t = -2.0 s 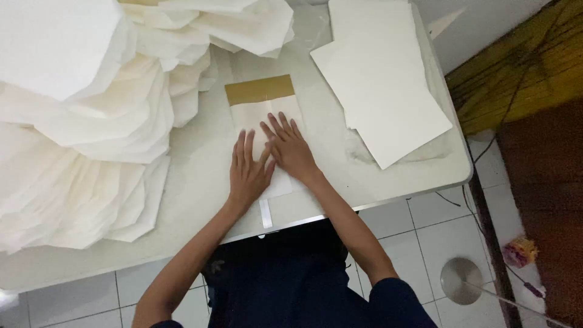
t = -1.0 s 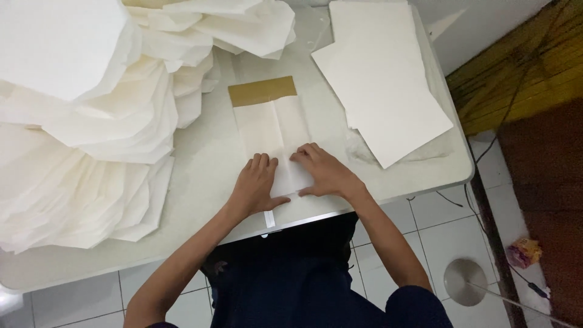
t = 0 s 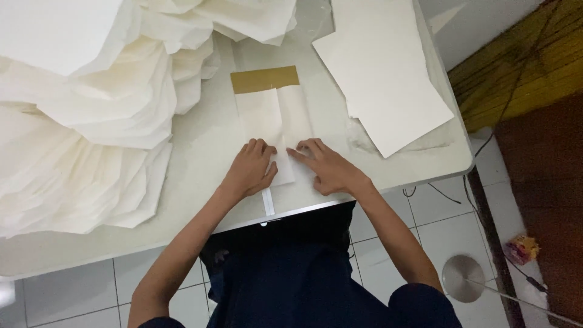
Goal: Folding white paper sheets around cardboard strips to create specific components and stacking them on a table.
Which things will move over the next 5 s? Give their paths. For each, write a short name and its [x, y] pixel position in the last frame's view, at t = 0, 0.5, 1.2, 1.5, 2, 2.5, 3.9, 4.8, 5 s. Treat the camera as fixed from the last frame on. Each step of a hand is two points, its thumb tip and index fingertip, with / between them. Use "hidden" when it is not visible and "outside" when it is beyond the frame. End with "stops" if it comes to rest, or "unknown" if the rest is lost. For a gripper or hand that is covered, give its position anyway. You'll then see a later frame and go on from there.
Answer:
left hand: [275, 163]/[273, 154] [285, 187]/[274, 154] [287, 156]/[274, 154] [289, 157]/[274, 154] [286, 156]/[275, 154] [278, 176]/[275, 155] [282, 154]/[279, 154] [275, 155]/[279, 142] [274, 157]/[277, 144]
right hand: [321, 179]/[291, 154] [314, 180]/[289, 151] [305, 177]/[288, 150] [310, 179]/[288, 156] [309, 166]/[286, 141] [305, 175]/[286, 147] [300, 166]/[286, 149] [295, 146]/[295, 145] [294, 147]/[293, 142]

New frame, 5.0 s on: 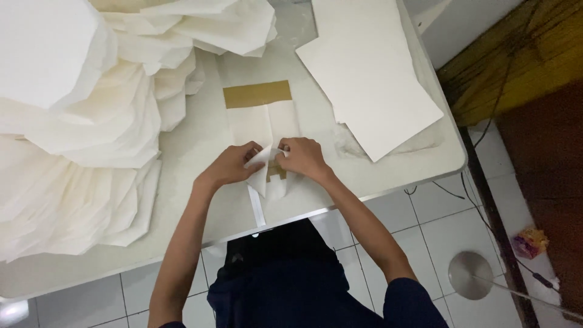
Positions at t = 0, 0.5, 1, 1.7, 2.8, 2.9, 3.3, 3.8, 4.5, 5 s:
left hand: [260, 168]/[263, 154] [259, 158]/[256, 150] [259, 153]/[261, 134] [270, 146]/[271, 130] [257, 159]/[251, 126] [255, 155]/[251, 126] [259, 158]/[258, 122] [258, 158]/[254, 158] [264, 162]/[276, 141] [266, 162]/[269, 134]
right hand: [279, 156]/[279, 151] [285, 158]/[285, 149] [280, 154]/[281, 145] [280, 151]/[283, 148] [278, 144]/[280, 145] [277, 144]/[280, 143] [276, 141]/[279, 138] [274, 137]/[270, 136] [283, 150]/[285, 131] [283, 157]/[281, 144]

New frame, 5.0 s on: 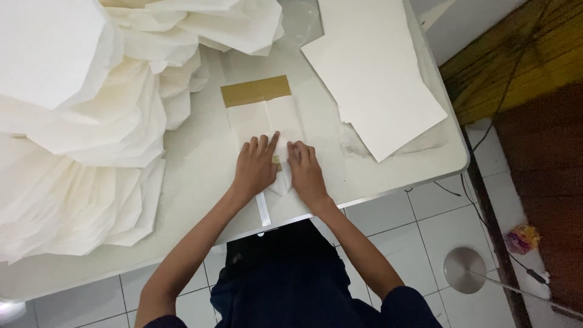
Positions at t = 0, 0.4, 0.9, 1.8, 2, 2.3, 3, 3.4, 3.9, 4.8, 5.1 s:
left hand: [273, 163]/[276, 134] [246, 159]/[256, 127] [253, 163]/[255, 159] [266, 162]/[266, 127] [253, 158]/[261, 137] [256, 164]/[259, 141] [286, 188]/[272, 171] [280, 182]/[276, 181] [288, 187]/[278, 164] [267, 176]/[264, 163] [267, 178]/[263, 166]
right hand: [290, 159]/[288, 145] [291, 159]/[285, 142] [289, 160]/[284, 143] [285, 153]/[279, 136] [285, 153]/[275, 138] [293, 163]/[278, 147] [284, 184]/[278, 152] [288, 183]/[286, 172] [282, 177]/[285, 174] [282, 167]/[283, 164] [283, 166]/[283, 163]

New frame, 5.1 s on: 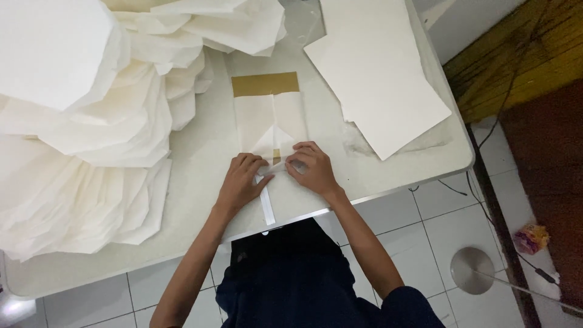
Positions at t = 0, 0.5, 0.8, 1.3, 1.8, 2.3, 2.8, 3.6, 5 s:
left hand: [271, 176]/[268, 165] [271, 181]/[263, 167] [269, 177]/[270, 167] [269, 171]/[266, 144] [274, 135]/[279, 122] [277, 132]/[271, 126] [280, 138]/[273, 120] [277, 137]/[271, 131] [276, 150]/[279, 152]
right hand: [287, 165]/[287, 161] [287, 164]/[287, 162] [287, 165]/[288, 163] [289, 162]/[288, 159] [291, 163]/[273, 151] [291, 165]/[274, 153] [291, 163]/[275, 154] [295, 165]/[276, 156] [293, 161]/[286, 144]

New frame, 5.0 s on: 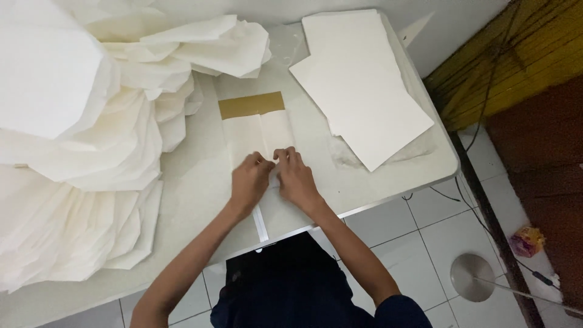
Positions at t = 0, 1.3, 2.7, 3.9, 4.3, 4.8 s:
left hand: [267, 167]/[270, 168] [269, 181]/[271, 155] [262, 180]/[266, 175] [262, 150]/[253, 129] [260, 149]/[246, 129] [256, 149]/[245, 130]
right hand: [284, 177]/[277, 161] [277, 169]/[278, 170] [279, 174]/[272, 168] [287, 184]/[272, 184] [283, 178]/[273, 173] [263, 151]/[263, 131]

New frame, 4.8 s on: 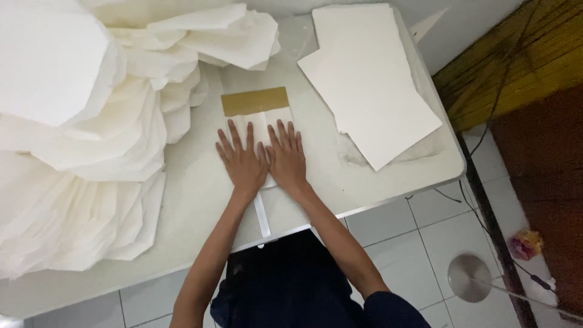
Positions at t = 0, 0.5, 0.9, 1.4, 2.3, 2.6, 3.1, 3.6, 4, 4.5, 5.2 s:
white paper sheet folded into a bag: [263, 148] [261, 148] [258, 148] [247, 113] [267, 117] [287, 105] [297, 75] [306, 69] [304, 68] outside [25, 16]
yellow-brown cardboard template: [255, 101] [255, 101] [251, 94] [197, 80] [218, 118] [202, 105] [250, 154] [265, 153] [268, 160] [265, 166] [265, 166]
left hand: [260, 144]/[249, 124] [252, 143]/[228, 126] [229, 117]/[231, 112] [192, 128]/[194, 116] [202, 144]/[198, 141] [158, 138]/[141, 133] [214, 104]/[203, 115] [247, 116]/[231, 103] [248, 129]/[241, 104] [244, 129]/[238, 114] [247, 129]/[239, 115]
right hand: [267, 146]/[268, 126] [266, 146]/[266, 127] [268, 147]/[272, 124] [289, 129]/[285, 134] [300, 116]/[296, 127] [314, 109]/[307, 119] [326, 110]/[322, 124] [328, 110]/[318, 115] [323, 114]/[319, 116] [106, 44]/[73, 23] [201, 73]/[196, 61]

